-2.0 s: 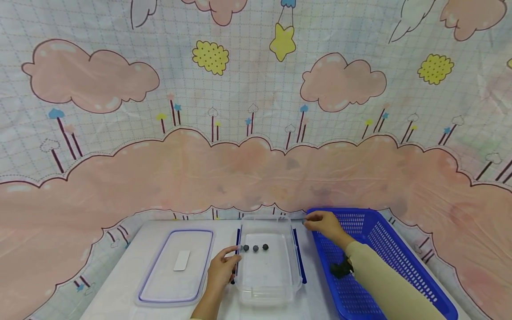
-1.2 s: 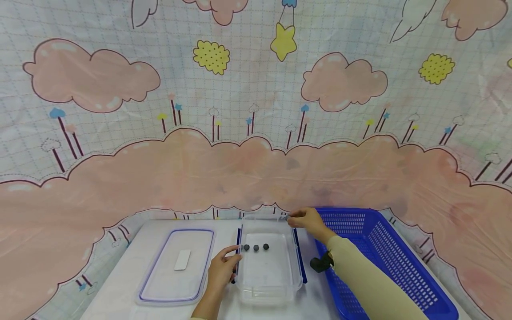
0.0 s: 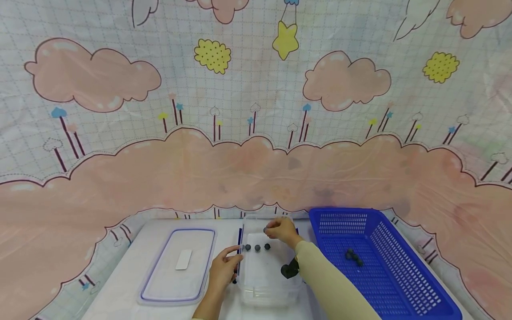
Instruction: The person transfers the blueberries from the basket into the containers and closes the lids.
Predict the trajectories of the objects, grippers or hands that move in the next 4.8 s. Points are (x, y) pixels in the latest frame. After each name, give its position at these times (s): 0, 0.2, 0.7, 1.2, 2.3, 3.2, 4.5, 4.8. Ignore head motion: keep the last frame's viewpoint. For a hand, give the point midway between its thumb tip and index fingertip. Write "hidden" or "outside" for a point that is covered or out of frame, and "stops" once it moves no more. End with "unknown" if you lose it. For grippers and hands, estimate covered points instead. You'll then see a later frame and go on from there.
blueberry: (265, 230) (264, 233) (265, 236) (267, 239) stops
right hand: (261, 231) (260, 233) (260, 237) (262, 239) (312, 193) (350, 230) (343, 250) (346, 245)

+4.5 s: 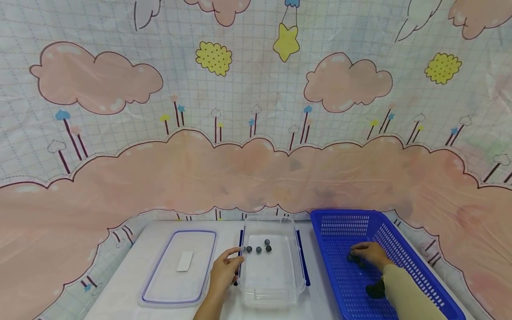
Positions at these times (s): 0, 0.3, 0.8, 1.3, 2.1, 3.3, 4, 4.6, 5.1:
blueberry: (352, 252) (353, 249) (355, 237) (347, 231) (327, 227) (292, 222) (276, 228) (271, 232) (271, 242)
right hand: (345, 252) (348, 247) (349, 234) (341, 231) (322, 226) (286, 222) (271, 228) (266, 233) (266, 241)

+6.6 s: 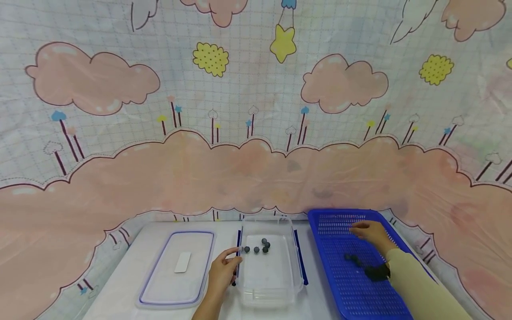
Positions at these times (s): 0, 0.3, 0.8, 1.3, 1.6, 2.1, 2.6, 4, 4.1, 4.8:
blueberry: (354, 258) (354, 258) (354, 258) (354, 258) (354, 258) (354, 253) (351, 244) (330, 236) (328, 236) (313, 231)
right hand: (346, 227) (349, 241) (349, 255) (348, 257) (348, 257) (349, 251) (346, 242) (325, 237) (323, 236) (307, 232)

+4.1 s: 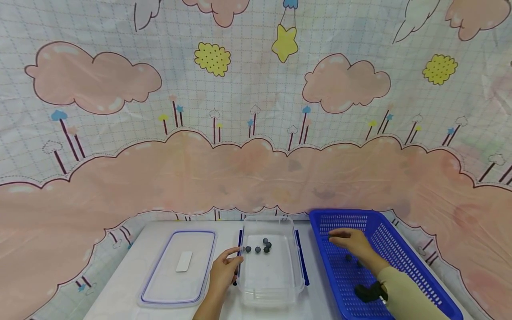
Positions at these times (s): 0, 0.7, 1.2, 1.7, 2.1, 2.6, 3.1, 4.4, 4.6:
blueberry: (330, 236) (314, 231) (297, 228) (278, 233) (266, 234) (265, 239) (263, 244) stops
right hand: (324, 237) (308, 232) (292, 228) (273, 233) (261, 233) (260, 236) (259, 239) (353, 238) (354, 247)

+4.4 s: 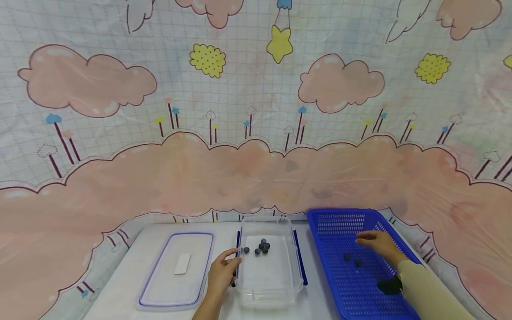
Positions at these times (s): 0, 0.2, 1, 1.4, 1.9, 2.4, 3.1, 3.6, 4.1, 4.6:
blueberry: (358, 263) (358, 263) (358, 263) (358, 261) (353, 255) (343, 248) (330, 238) (323, 232) (309, 227) (294, 227)
right hand: (351, 238) (352, 248) (352, 262) (352, 260) (347, 255) (338, 248) (324, 238) (316, 230) (303, 227) (288, 226)

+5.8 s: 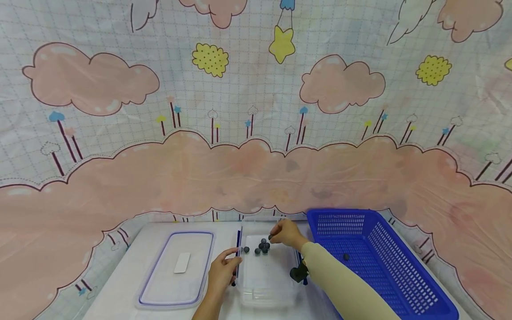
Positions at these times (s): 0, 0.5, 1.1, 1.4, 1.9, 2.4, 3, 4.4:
blueberry: (270, 237) (272, 245) (271, 251) stops
blueberry: (346, 256) (346, 256) (346, 256) (346, 256) (346, 256) (346, 256) (346, 256) (328, 234)
right hand: (266, 238) (266, 246) (266, 250) (275, 226) (333, 221) (342, 248) (340, 256) (322, 235)

